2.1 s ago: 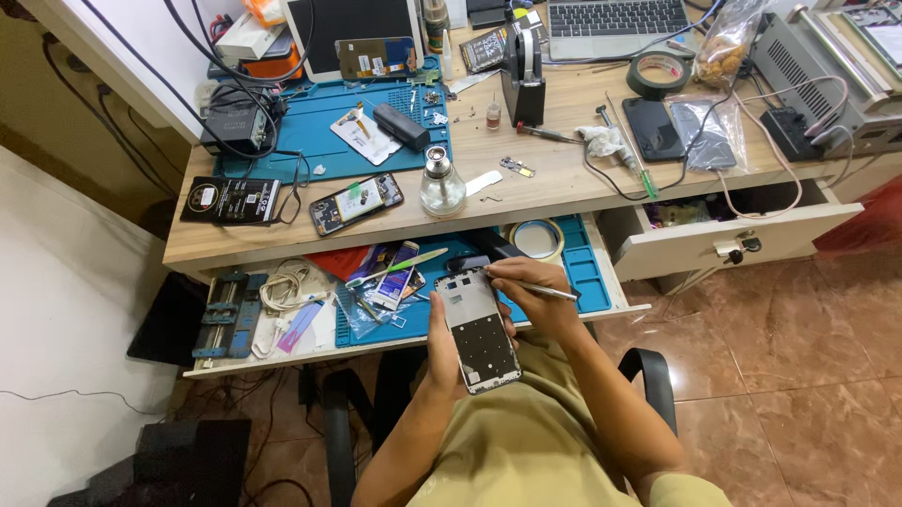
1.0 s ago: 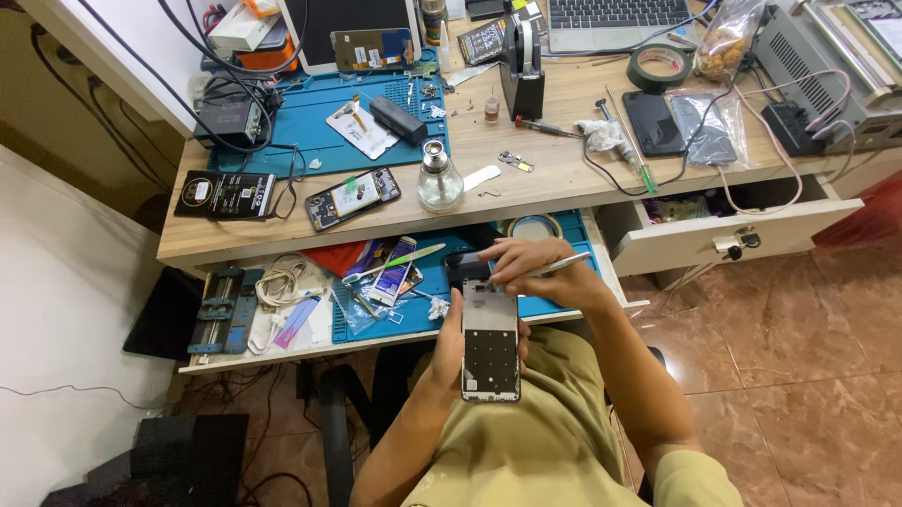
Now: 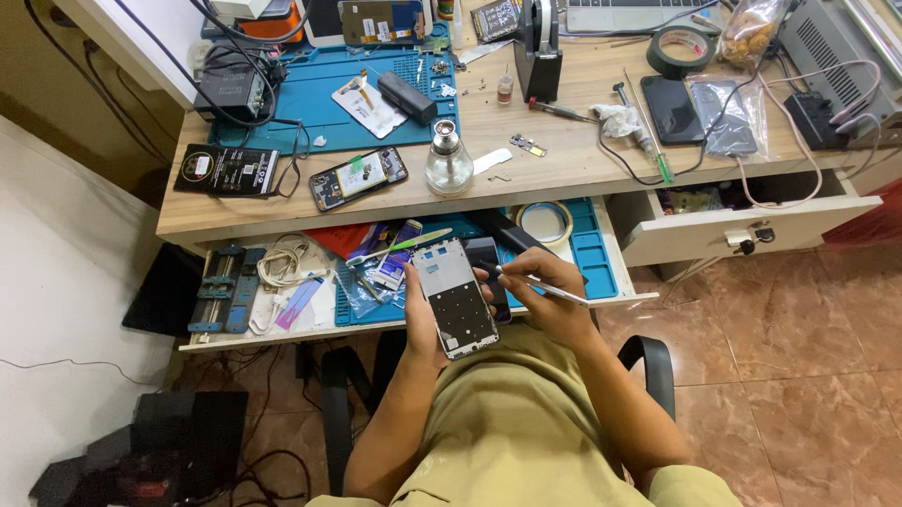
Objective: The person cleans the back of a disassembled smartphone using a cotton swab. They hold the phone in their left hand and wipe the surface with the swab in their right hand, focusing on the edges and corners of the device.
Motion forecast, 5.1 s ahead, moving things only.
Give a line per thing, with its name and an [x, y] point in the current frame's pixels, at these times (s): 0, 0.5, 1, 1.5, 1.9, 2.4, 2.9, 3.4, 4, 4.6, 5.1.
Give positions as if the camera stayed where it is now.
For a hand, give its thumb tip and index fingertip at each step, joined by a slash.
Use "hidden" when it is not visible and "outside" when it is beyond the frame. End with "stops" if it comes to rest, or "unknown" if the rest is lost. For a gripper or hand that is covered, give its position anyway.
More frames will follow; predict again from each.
disassembled smartphone frame: [454, 297] [456, 299] [455, 296] [456, 297] [457, 296] [466, 302] [462, 300] [454, 299] [453, 299] [425, 285] [422, 284]
silver precision knife: [543, 286] [523, 296] [516, 304] [513, 310] [507, 308] [513, 298] [512, 297] [507, 309] [512, 316] [513, 336] [513, 340]
left hand: [404, 262]/[485, 275] [406, 256]/[448, 244] [412, 258]/[461, 245] [419, 259]/[462, 248] [412, 255]/[459, 243] [428, 260]/[461, 245] [419, 251]/[467, 245] [410, 256]/[462, 248] [399, 272]/[469, 264] [367, 269]/[448, 253] [358, 263]/[441, 245]
right hand: [504, 277]/[506, 270] [487, 285]/[485, 275] [481, 287]/[483, 285] [479, 285]/[481, 289] [478, 282]/[482, 286] [483, 271]/[486, 274] [483, 272]/[486, 279] [478, 287]/[478, 289] [484, 291]/[484, 294] [481, 312]/[484, 318] [480, 316]/[483, 320]

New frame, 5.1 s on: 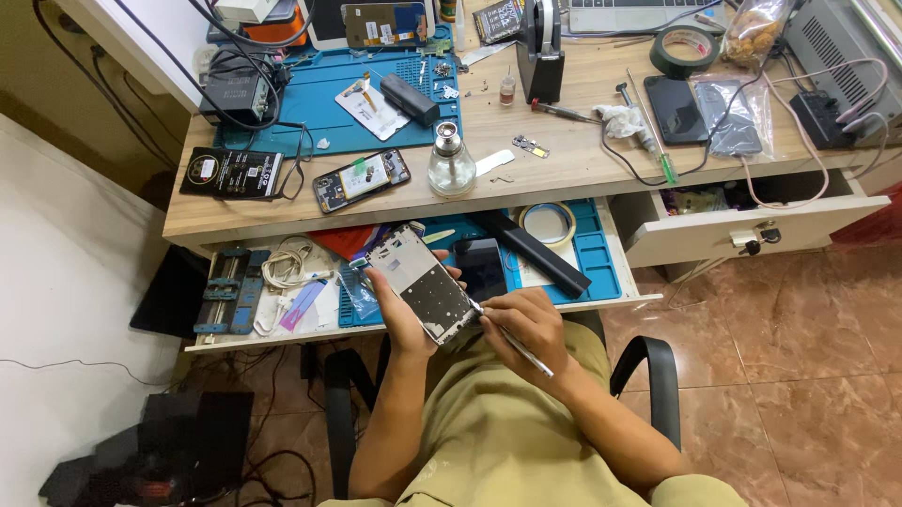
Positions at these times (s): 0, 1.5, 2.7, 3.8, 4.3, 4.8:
left hand: [360, 264]/[443, 246] [362, 266]/[444, 250] [380, 268]/[454, 258] [358, 270]/[436, 250] stops

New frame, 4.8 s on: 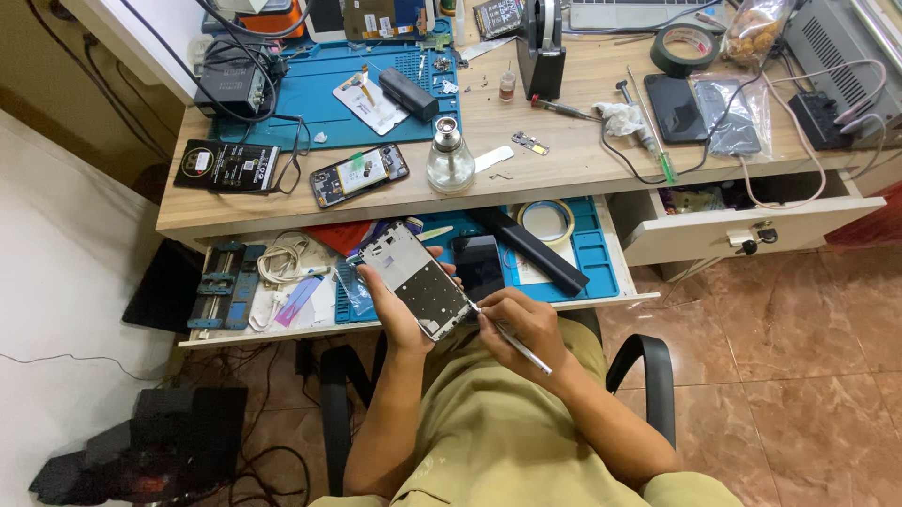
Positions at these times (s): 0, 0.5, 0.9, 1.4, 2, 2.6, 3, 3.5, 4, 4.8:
disassembled smartphone frame: [416, 282] [419, 284] [419, 283] [420, 283] [417, 282] [415, 280] [415, 280] [423, 281] [419, 277] [353, 274]
silver precision knife: [510, 338] [513, 337] [510, 335] [513, 342] [515, 340] [515, 342] [513, 343] [513, 337] [525, 319] [570, 225]
left hand: [359, 267]/[436, 249] [357, 266]/[438, 248] [363, 266]/[438, 249] [364, 266]/[438, 250] [357, 265]/[437, 245] [355, 262]/[436, 243] [358, 265]/[430, 246] [360, 264]/[440, 245] [359, 256]/[437, 237] [295, 268]/[347, 231]
right hand: [478, 313]/[485, 321] [477, 313]/[482, 320] [478, 313]/[482, 317] [481, 316]/[486, 324] [482, 313]/[485, 322] [481, 315]/[486, 321] [480, 316]/[487, 322] [480, 311]/[484, 314] [484, 295]/[482, 291] [568, 243]/[576, 238]

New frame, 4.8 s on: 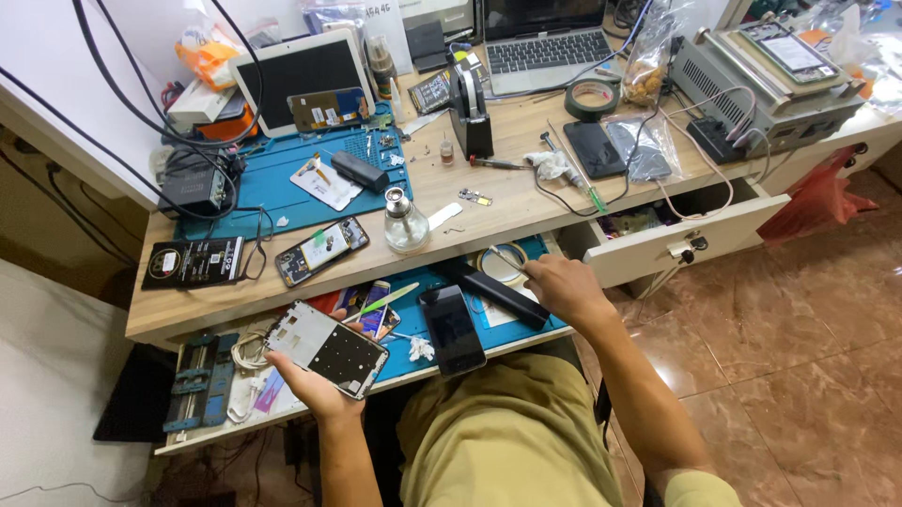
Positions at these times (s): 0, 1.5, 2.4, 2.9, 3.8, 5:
disassembled smartphone frame: [327, 349] [263, 378] [317, 344] [324, 343] [346, 343] [376, 336]
silver precision knife: [521, 268] [456, 306] stops
green and white toothbrush: [378, 304] [317, 332] [294, 395] [349, 352] [365, 363] [391, 330]
left hand: [268, 353]/[316, 308] [185, 406]/[257, 340] [257, 365]/[319, 307] [266, 359]/[329, 308] [281, 335]/[353, 307] [337, 301]/[389, 306]
right hand: [526, 283]/[533, 277] [386, 310]/[371, 301] [430, 360]/[400, 352] [436, 341]/[415, 334] [453, 339]/[426, 335] [461, 316]/[443, 321]

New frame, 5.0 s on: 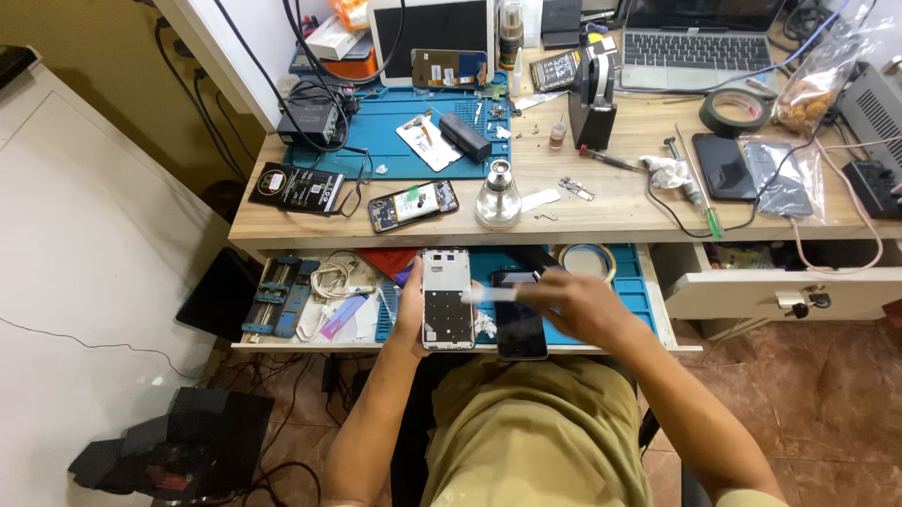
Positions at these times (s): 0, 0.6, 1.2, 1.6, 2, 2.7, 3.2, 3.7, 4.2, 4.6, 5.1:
disassembled smartphone frame: [448, 299] [452, 303] [451, 310] [455, 306] [457, 311] [459, 314] [459, 319] stops
green and white toothbrush: [510, 293] [516, 296] [523, 266] [483, 333] [482, 297] [491, 297] [490, 283] [490, 276] [485, 301] [507, 276] [512, 286]
left hand: [420, 255]/[468, 273] [426, 253]/[483, 284] [427, 261]/[481, 291] [428, 258]/[481, 282] [436, 271]/[484, 288] [437, 275]/[482, 291] [437, 280]/[487, 299] [436, 281]/[487, 302] [433, 279]/[483, 307] [429, 281]/[480, 307] [427, 281]/[476, 302]
right hand: [538, 303]/[520, 302] [540, 301]/[527, 305] [543, 280]/[529, 277] [505, 334]/[494, 334] [510, 306]/[496, 308] [512, 309]/[489, 305] [516, 291]/[500, 291] [507, 288]/[496, 285] [508, 301]/[494, 298] [530, 288]/[512, 283] [532, 302]/[514, 293]

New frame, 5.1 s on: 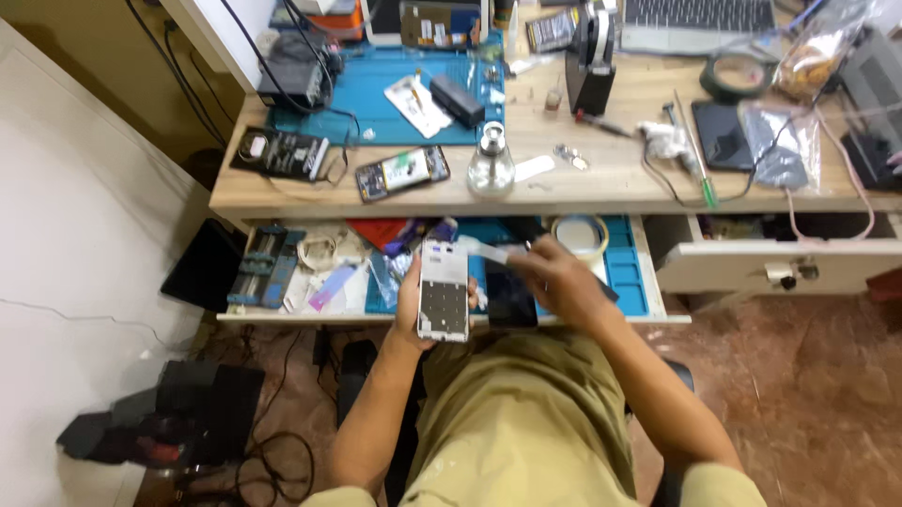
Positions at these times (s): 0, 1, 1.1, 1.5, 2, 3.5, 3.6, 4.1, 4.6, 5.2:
disassembled smartphone frame: [444, 292] [451, 295] [444, 293] [443, 290] [445, 291] [447, 291] [448, 290] [454, 298] [455, 301] [441, 271]
green and white toothbrush: [505, 256] [484, 251] [506, 247] [496, 256] [498, 263] [506, 264] [503, 269] [478, 277] [482, 263] [468, 308]
left hand: [418, 252]/[468, 273] [426, 254]/[478, 282] [415, 252]/[471, 280] [411, 251]/[466, 278] [414, 252]/[469, 276] [418, 251]/[472, 275] [417, 250]/[472, 273] [422, 256]/[480, 281] [428, 254]/[487, 283] [412, 236]/[461, 250]
right hand: [525, 273]/[507, 263] [506, 258]/[485, 250] [524, 258]/[507, 249] [515, 264]/[501, 262] [524, 271]/[503, 263] [525, 279]/[514, 265] [519, 280]/[506, 272] [497, 284]/[483, 283] [502, 278]/[489, 272] [495, 313]/[479, 314]

